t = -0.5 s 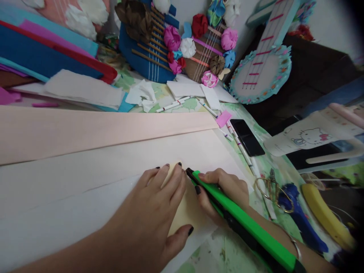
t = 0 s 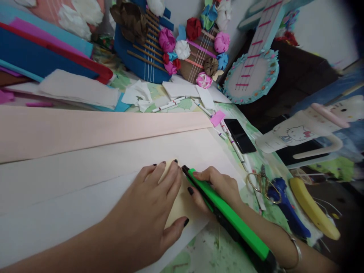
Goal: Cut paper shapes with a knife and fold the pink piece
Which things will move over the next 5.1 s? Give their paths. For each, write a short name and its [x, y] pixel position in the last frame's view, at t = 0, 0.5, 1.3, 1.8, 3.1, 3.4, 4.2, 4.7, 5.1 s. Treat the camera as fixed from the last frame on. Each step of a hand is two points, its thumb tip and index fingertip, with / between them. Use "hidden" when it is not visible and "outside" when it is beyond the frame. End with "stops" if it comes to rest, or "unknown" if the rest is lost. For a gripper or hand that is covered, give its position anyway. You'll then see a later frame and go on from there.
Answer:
green and black utility knife: [227, 214] [227, 219] [231, 222] [231, 223] [237, 227] [236, 228] [241, 234] [244, 241] [245, 244]
left hand: [188, 214]/[184, 174] [188, 213]/[184, 174] [188, 214]/[184, 174] [188, 213]/[184, 174] [187, 215]/[187, 183] stops
right hand: [194, 188]/[196, 183] [195, 190]/[197, 187] [198, 191]/[199, 189] [199, 193]/[199, 191] [204, 197]/[204, 195] [204, 198]/[204, 195] [207, 205]/[208, 204] [207, 209]/[207, 208] [208, 211]/[209, 211]

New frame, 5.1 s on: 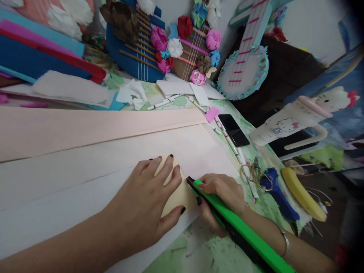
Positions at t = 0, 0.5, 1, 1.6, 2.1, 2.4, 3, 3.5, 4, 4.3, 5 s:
green and black utility knife: [234, 223] [237, 227] [238, 234] [242, 239] [243, 243] [242, 244] [243, 247] [245, 250] [247, 255] [248, 256] [250, 262]
left hand: [182, 201]/[182, 173] [181, 200]/[184, 179] [180, 201]/[185, 181] [179, 202]/[184, 182] stops
right hand: [202, 198]/[202, 197] [204, 199]/[204, 200] [203, 203]/[204, 204] [204, 208]/[207, 211] [207, 213]/[209, 213] [206, 215]/[209, 216] [209, 218]/[209, 219] [209, 220]/[212, 221] [212, 223]/[215, 225] [213, 226]/[215, 229] [214, 236]/[218, 236]

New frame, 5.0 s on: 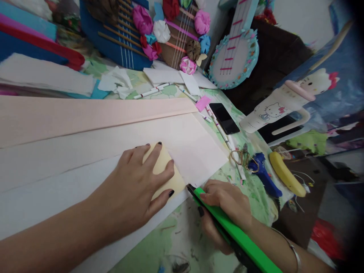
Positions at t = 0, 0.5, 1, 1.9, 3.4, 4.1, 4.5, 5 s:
green and black utility knife: [230, 229] [230, 232] [264, 212] [168, 123] [167, 128] [169, 127] [171, 126] [173, 124]
right hand: [199, 212]/[203, 210] [203, 213]/[205, 214] [216, 187]/[216, 175] [150, 139]/[146, 130] [148, 145]/[148, 137] [149, 143]/[149, 136] [152, 142]/[151, 136] [156, 140]/[152, 132]

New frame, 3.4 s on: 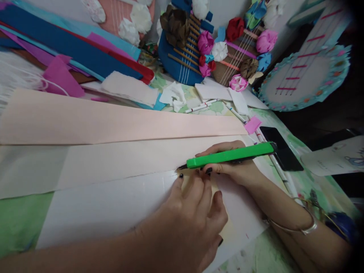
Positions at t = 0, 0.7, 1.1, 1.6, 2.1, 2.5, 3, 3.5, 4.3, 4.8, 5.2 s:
green and black utility knife: [227, 156] [230, 156] [232, 156] [236, 154] [232, 157] [230, 159] [230, 160] [230, 159] [232, 157] [234, 156] [236, 155]
right hand: [202, 170]/[200, 159] [204, 169]/[202, 160] [207, 168]/[203, 159] [211, 167]/[206, 156] [211, 171]/[205, 155] [209, 174]/[202, 157] [208, 175]/[202, 159] [209, 173]/[203, 159] [210, 171]/[207, 157] [211, 169]/[210, 158] [213, 168]/[210, 156]

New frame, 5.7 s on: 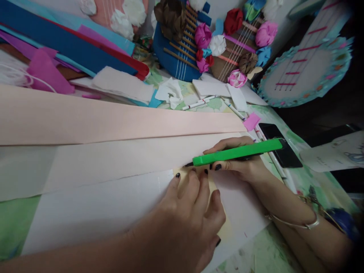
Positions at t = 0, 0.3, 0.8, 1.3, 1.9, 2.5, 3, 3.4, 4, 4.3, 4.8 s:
green and black utility knife: [235, 153] [235, 153] [236, 154] [236, 153] [236, 155] [238, 153] [240, 153] stops
right hand: [211, 166]/[209, 155] [212, 166]/[210, 154] [215, 166]/[211, 154] [216, 167]/[211, 154] [213, 169]/[210, 155] [215, 166]/[212, 153] [217, 166]/[214, 153] [218, 165]/[215, 152] stops

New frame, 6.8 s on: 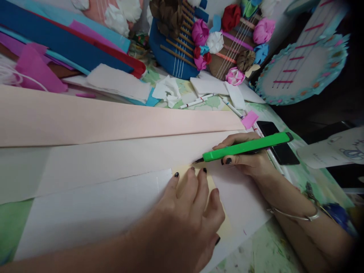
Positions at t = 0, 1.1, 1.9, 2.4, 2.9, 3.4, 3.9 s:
green and black utility knife: [244, 148] [245, 147] [247, 146] [248, 145] [247, 144] [248, 144] [249, 142]
right hand: [223, 160]/[218, 149] [224, 160]/[220, 150] [225, 157]/[220, 147] [226, 157]/[221, 147] [227, 157]/[223, 146] [229, 156]/[226, 148] [230, 155]/[228, 146]

